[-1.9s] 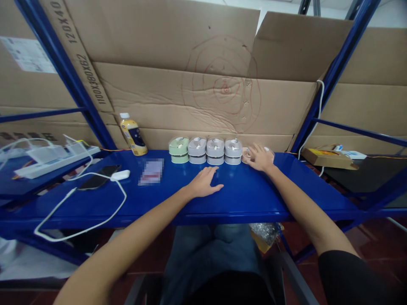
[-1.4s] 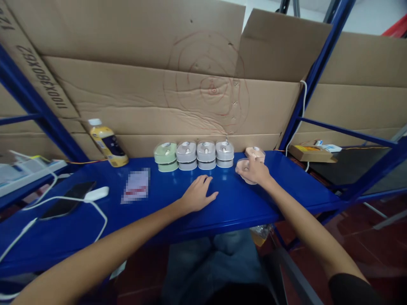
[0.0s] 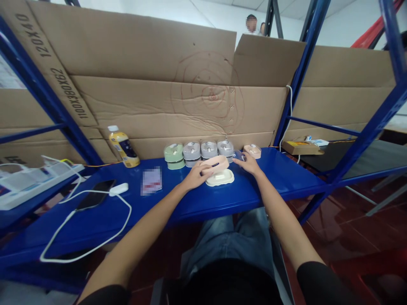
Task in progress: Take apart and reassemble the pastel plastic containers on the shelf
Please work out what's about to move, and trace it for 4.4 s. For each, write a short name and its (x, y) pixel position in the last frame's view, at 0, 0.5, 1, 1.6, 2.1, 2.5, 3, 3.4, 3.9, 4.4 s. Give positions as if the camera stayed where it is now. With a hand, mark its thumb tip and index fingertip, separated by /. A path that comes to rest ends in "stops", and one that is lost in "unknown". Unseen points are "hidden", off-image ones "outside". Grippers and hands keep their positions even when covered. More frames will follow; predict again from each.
peach plastic container: (216, 165) (219, 171) (221, 175) (246, 167) (239, 152) stops
lavender plastic container: (226, 148) (226, 148) (226, 148) (226, 148) (226, 148) (224, 148) (221, 167) (215, 173) (218, 171) (213, 162)
clear plastic lid: (239, 156) (248, 151) (222, 171) (246, 165) (240, 150) hidden hidden hidden hidden hidden
clear plastic lid: hidden hidden hidden hidden hidden (224, 145) (221, 164) (215, 170) (242, 154) (240, 154)
left hand: (213, 173)/(214, 169) (217, 177)/(218, 171) (222, 185)/(216, 163) (217, 179)/(214, 167) (217, 180)/(216, 168) (217, 181)/(216, 169) (218, 178)/(210, 158) (217, 184)/(212, 161) (216, 175)/(218, 172) (211, 169)/(212, 165)
right hand: (232, 161)/(240, 154) (240, 151)/(247, 146) (223, 185)/(215, 166) (243, 174)/(249, 162) (241, 152)/(244, 151) (220, 153)/(228, 144) (228, 176)/(221, 158) (216, 184)/(209, 164) (236, 157)/(237, 153) (235, 158)/(236, 152)

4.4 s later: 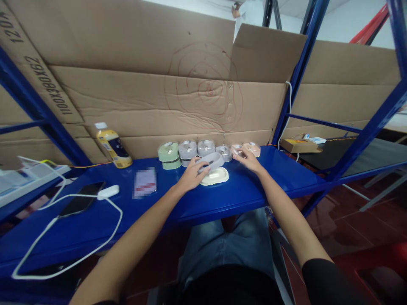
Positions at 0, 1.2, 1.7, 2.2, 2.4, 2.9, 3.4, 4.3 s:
lavender plastic container: (211, 162) (218, 173) (216, 174) (218, 174) (233, 174) (275, 155) (273, 153) (266, 149)
lavender plastic container: (223, 153) (223, 153) (223, 153) (223, 153) (223, 153) (223, 153) (223, 153) (227, 165)
clear plastic lid: (238, 152) (218, 170) (217, 172) (218, 172) (233, 171) (276, 153) hidden hidden
left hand: (209, 169)/(210, 164) (218, 186)/(213, 160) (218, 188)/(212, 161) (216, 185)/(211, 162) (214, 180)/(211, 163) (215, 179)/(214, 167) (215, 179)/(214, 167) (217, 182)/(214, 166)
right hand: (233, 157)/(234, 151) (218, 185)/(211, 166) (216, 187)/(209, 166) (220, 186)/(215, 165) (236, 184)/(233, 163) (271, 159)/(281, 151) unknown

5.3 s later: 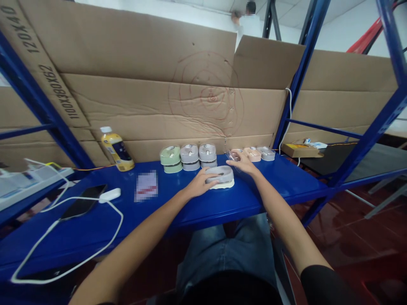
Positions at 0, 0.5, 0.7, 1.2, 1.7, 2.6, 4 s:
lavender plastic container: (219, 175) (218, 169) (221, 176) (216, 175) (216, 176) (265, 141) hidden
clear plastic lid: (235, 157) (235, 155) (226, 164) (216, 173) (216, 173) (265, 138) hidden
left hand: (217, 181)/(220, 176) (215, 178)/(217, 172) (220, 185)/(221, 174) (220, 188)/(212, 164) (219, 189)/(211, 165) (217, 183)/(213, 170) (217, 184)/(213, 171)
right hand: (226, 162)/(229, 153) (228, 158)/(229, 152) (225, 175)/(220, 158) (218, 189)/(208, 170) (217, 190)/(208, 169) (261, 145)/(272, 138) unknown

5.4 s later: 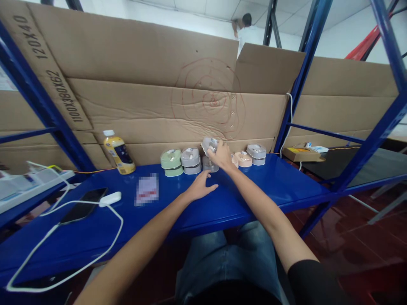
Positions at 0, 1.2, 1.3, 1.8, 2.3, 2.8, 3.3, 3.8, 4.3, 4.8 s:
lavender plastic container: (211, 147) (216, 180) (218, 182) (217, 174) (215, 171) (218, 177) (219, 180) (242, 149) (241, 152) (244, 152)
clear plastic lid: (211, 144) (216, 177) (227, 168) (238, 159) (239, 159) (218, 175) (220, 177) (242, 146) (241, 149) hidden
left hand: (217, 185)/(213, 172) (219, 193)/(216, 170) (218, 192)/(216, 172) (215, 180)/(216, 175) (213, 178)/(213, 173) (221, 190)/(211, 166) (219, 192)/(212, 168) (217, 181)/(211, 168) (217, 183)/(214, 171) (214, 181)/(211, 178)
right hand: (209, 149)/(217, 144) (217, 192)/(213, 171) (222, 179)/(222, 162) (233, 164)/(237, 154) (233, 164)/(234, 153) (219, 191)/(213, 170) (223, 193)/(216, 171) (238, 153)/(249, 145) (236, 153)/(246, 147) (207, 168)/(208, 158)

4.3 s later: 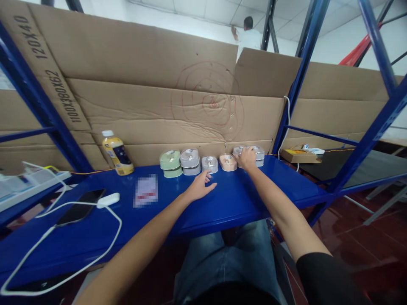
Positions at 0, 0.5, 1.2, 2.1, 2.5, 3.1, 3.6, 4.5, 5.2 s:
lavender plastic container: (210, 164) (208, 164) (210, 178) (215, 174) (213, 171) (218, 178) (218, 180) (219, 178) (211, 165)
clear plastic lid: hidden hidden (209, 175) (229, 160) (230, 161) (218, 174) (217, 178) (218, 175) (211, 161)
left hand: (216, 184)/(213, 173) (214, 182)/(210, 180) (215, 185)/(207, 164) (213, 178)/(213, 176) (211, 177)/(211, 172) (218, 191)/(208, 164) (217, 193)/(210, 167) (212, 186)/(208, 170) (210, 181)/(210, 174)
right hand: (235, 155)/(245, 149) (207, 169)/(207, 160) (210, 191)/(208, 172) (225, 163)/(227, 155) (227, 162)/(226, 155) (221, 187)/(214, 167) (218, 191)/(212, 172) (224, 190)/(219, 169) (216, 170)/(217, 163)

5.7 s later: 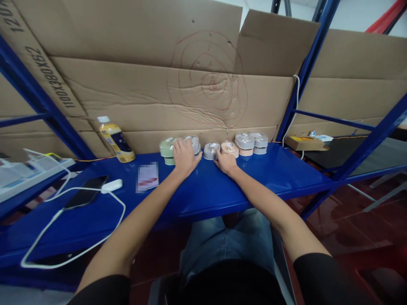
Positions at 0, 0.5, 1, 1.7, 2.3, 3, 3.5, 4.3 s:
lavender plastic container: (192, 145) (193, 145) (195, 144) (213, 166) (214, 167) (212, 157) (216, 166) (218, 170)
clear plastic lid: hidden hidden hidden (213, 163) (215, 164) (230, 150) (219, 160) (218, 168)
left hand: (201, 152)/(193, 141) (201, 147)/(186, 139) (202, 148)/(192, 138) (212, 180)/(214, 152) (215, 180)/(211, 156) (210, 164)/(211, 162) (216, 177)/(209, 154) (216, 182)/(213, 158)
right hand: (215, 161)/(216, 151) (217, 156)/(216, 148) (217, 156)/(217, 149) (214, 183)/(209, 156) (216, 178)/(212, 158) (228, 147)/(226, 146) (221, 170)/(217, 152) (221, 180)/(218, 160)

